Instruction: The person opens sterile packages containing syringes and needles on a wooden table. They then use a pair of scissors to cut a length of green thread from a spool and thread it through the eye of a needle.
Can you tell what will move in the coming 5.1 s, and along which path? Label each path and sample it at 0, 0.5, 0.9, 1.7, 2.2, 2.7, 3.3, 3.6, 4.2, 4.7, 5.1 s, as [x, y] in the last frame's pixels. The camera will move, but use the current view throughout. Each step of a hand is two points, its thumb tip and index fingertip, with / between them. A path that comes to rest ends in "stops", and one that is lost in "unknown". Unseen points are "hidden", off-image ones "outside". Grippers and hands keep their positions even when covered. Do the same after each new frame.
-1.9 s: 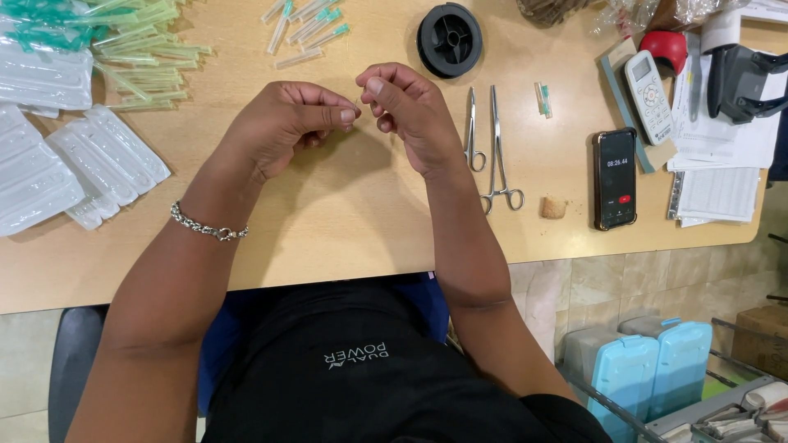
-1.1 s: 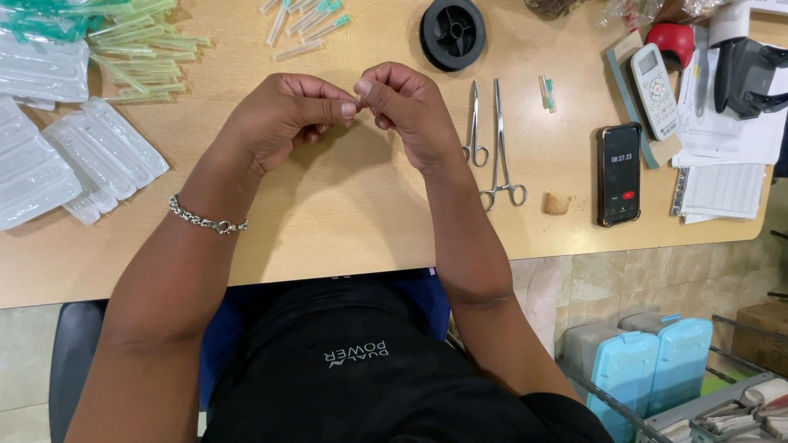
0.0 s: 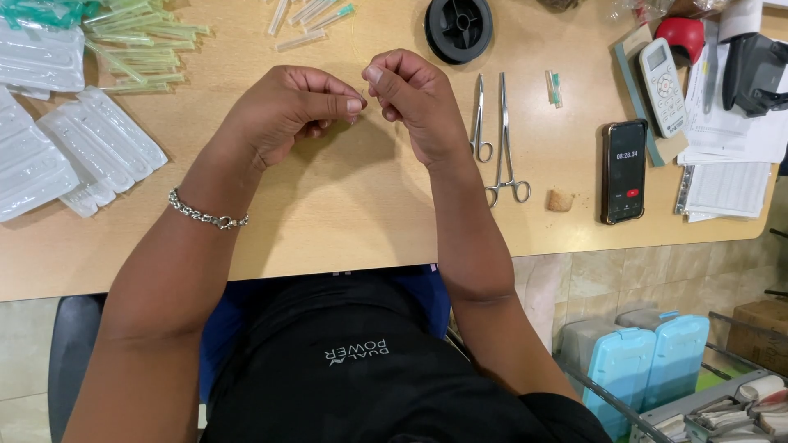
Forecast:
long steel forceps: [505, 143] [505, 143] [505, 143] [507, 148] [502, 143] [375, 132] [377, 136] [375, 134] [380, 135] [380, 137] [363, 166]
thin needle with thread: [366, 102] [367, 102] [363, 102] [363, 97] [361, 82] [374, 98] [377, 109] [376, 108] [376, 111] [376, 107] [343, 66]
left hand: [362, 106]/[358, 103] [362, 106]/[359, 103] [362, 104]/[358, 102] [359, 99]/[357, 95] [358, 88]/[355, 84] [369, 104]/[370, 101] [374, 113]/[377, 113] [369, 112]/[373, 109] [369, 113]/[374, 109] [368, 109]/[372, 107] [340, 70]/[344, 61]
right hand: [369, 72]/[372, 82] [374, 67]/[373, 80] [374, 73]/[364, 84] [494, 203]/[522, 179] [454, 200]/[479, 194] [411, 216]/[356, 207] [429, 214]/[367, 212] [415, 215]/[371, 216] [382, 213]/[385, 227] [430, 211]/[370, 220] [411, 247]/[356, 250]

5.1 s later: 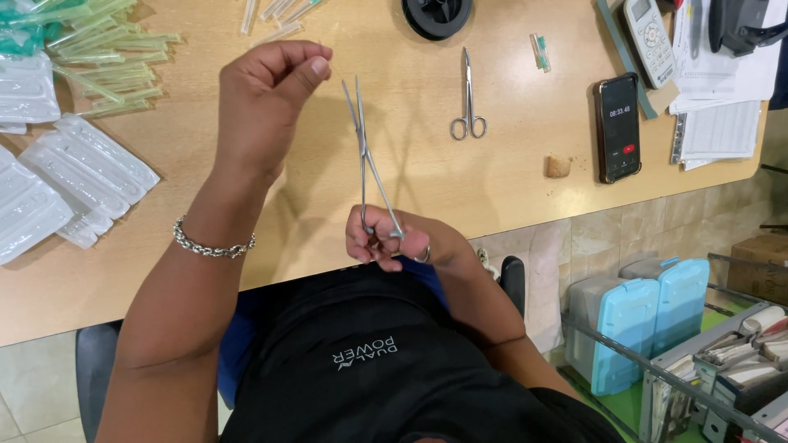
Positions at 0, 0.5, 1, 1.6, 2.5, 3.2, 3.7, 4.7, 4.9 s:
long steel forceps: [368, 162] [373, 137] [376, 123] [376, 123] [377, 122] [376, 121] [372, 124] [395, 167] [393, 167]
thin needle with thread: [330, 59] [353, 86] [366, 95] [362, 95] [361, 91] [362, 94] [357, 92] [352, 102] [352, 104]
left hand: [327, 64]/[330, 54] [351, 90]/[351, 81] [363, 101]/[363, 95] [359, 98]/[361, 96] [357, 94]/[358, 92] [359, 98]/[359, 93] [356, 96]/[355, 93] [350, 109]/[351, 102] [347, 111]/[350, 106]
right hand: [424, 237]/[367, 245] [437, 210]/[367, 224] [440, 193]/[373, 211] [435, 192]/[381, 214] [444, 181]/[376, 212] [441, 185]/[378, 215] [425, 190]/[386, 215] [415, 247]/[429, 232] [407, 243]/[425, 236]

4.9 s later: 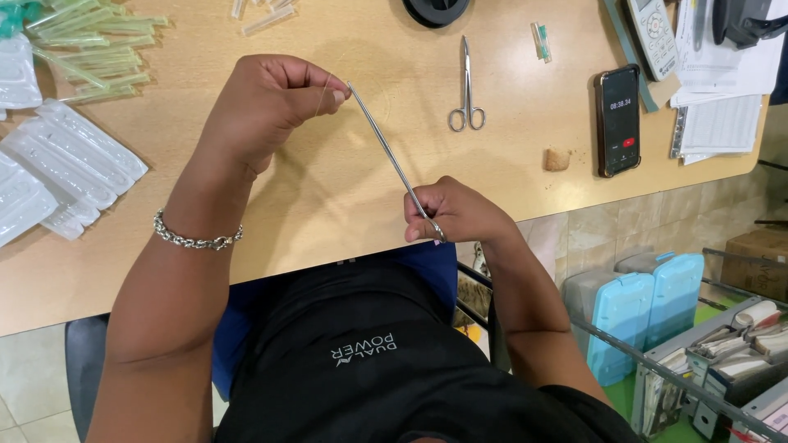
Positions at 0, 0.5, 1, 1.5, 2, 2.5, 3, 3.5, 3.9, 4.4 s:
long steel forceps: [390, 158] [392, 161] [392, 163] [391, 161] [390, 162] [407, 167] [513, 96] stops
thin needle with thread: [347, 91] [350, 96] [351, 98] [349, 96] [347, 97] [343, 89] [328, 59] [329, 65] [332, 66] [337, 67]
left hand: [342, 99]/[345, 94] [343, 103]/[346, 95] [345, 106]/[349, 96] [345, 104]/[348, 94] [341, 104]/[349, 96] [337, 97]/[342, 90] [331, 64]/[325, 64] [326, 69]/[326, 68] [327, 74]/[328, 80] [332, 79]/[331, 85]
right hand: [404, 236]/[422, 228] [403, 244]/[426, 229] [404, 246]/[423, 229] [400, 242]/[422, 230] [397, 241]/[421, 232] [415, 249]/[424, 229] [500, 151]/[522, 144] [448, 47]/[440, 33] [338, 57]/[329, 53] [352, 50]/[342, 57]

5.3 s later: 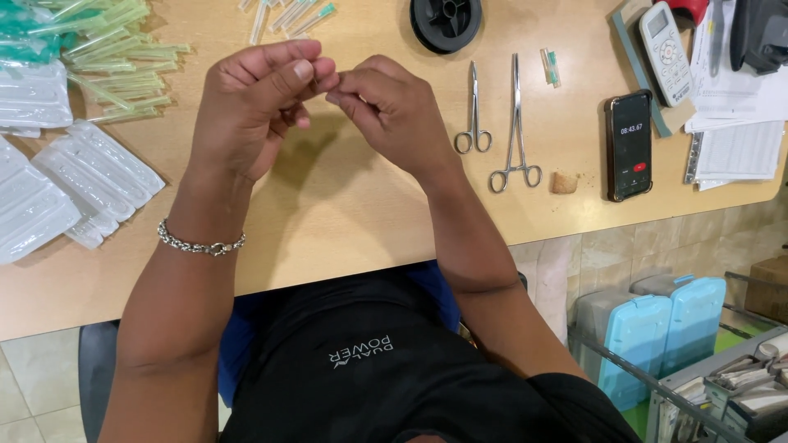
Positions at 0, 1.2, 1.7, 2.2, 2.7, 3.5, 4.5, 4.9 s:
thin needle with thread: [330, 92] [323, 106] [326, 103] [325, 101] [339, 78] [333, 71] [340, 90] [348, 110]
left hand: [312, 69]/[318, 49] [315, 81]/[320, 54] [311, 69]/[313, 46] [308, 69]/[315, 47] [328, 85]/[330, 60] [326, 77]/[329, 53] [333, 86]/[325, 66] [346, 128]/[322, 77]
right hand: [335, 94]/[331, 88] [333, 98]/[336, 102] [333, 97]/[336, 101] [333, 97]/[331, 98] [345, 78]/[340, 84] [348, 70]/[344, 72] [355, 87]/[354, 98] [345, 123]/[321, 68]

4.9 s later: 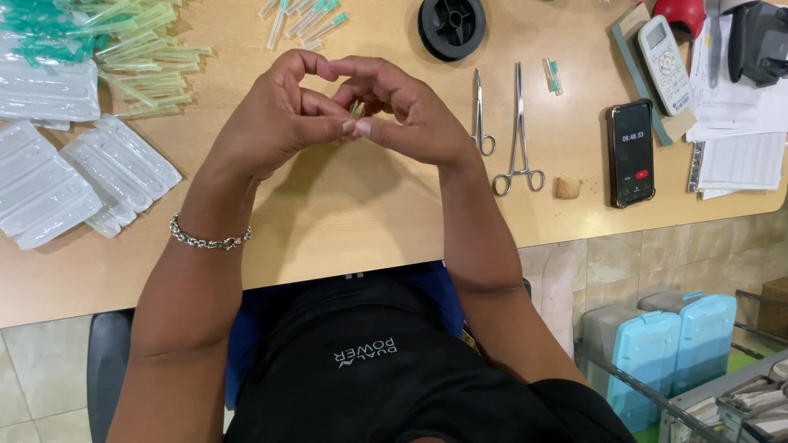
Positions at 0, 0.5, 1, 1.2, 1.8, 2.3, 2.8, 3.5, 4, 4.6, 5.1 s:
thin needle with thread: [357, 111] [344, 125] [348, 101] [347, 95] [345, 99] [344, 102] [329, 106] [355, 76] [360, 69] [361, 68] [353, 76]
clear plastic needle cap: [309, 47] [309, 47] [309, 47] [309, 47] [309, 47] [309, 47] [309, 47] [305, 47] [339, 71] [345, 72] [341, 77]
left hand: [355, 128]/[334, 81] [344, 129]/[332, 89] [346, 105]/[332, 65] [343, 98]/[329, 63] [338, 103]/[328, 63] [335, 106]/[324, 71] [327, 115]/[315, 82] [289, 61]/[290, 50] [322, 89]/[337, 72] [325, 85]/[339, 73] [330, 88]/[341, 75]
right hand: [354, 123]/[333, 71] [346, 122]/[340, 118] [358, 90]/[351, 94] [362, 85]/[353, 91] [327, 137]/[321, 60] [345, 114]/[329, 76] [335, 112]/[329, 103] [364, 68]/[360, 75] [371, 65]/[369, 71] [374, 62]/[371, 69] [364, 69]/[362, 73]

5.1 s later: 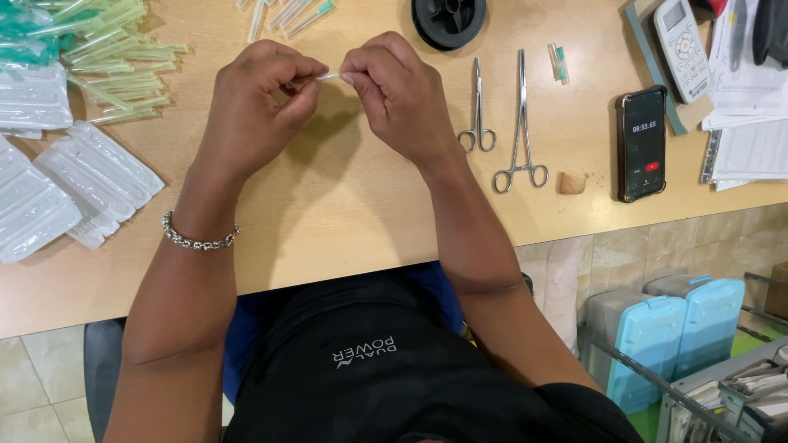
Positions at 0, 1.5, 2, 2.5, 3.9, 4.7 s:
thin needle with thread: [337, 75] [330, 84] [331, 91] [332, 93] [329, 86] [329, 70]
clear plastic needle cap: [323, 78] [305, 86] [322, 90] hidden [323, 86] [322, 76]
left hand: [315, 86]/[326, 71] [334, 96]/[336, 80] [330, 97]/[323, 111] [332, 98]/[323, 110] [321, 82]/[330, 82] [329, 80]/[329, 70]
right hand: [349, 67]/[347, 71] [338, 89]/[333, 70] [327, 111]/[322, 80] [328, 111]/[325, 85] [329, 87]/[334, 63] [334, 71]/[331, 50]

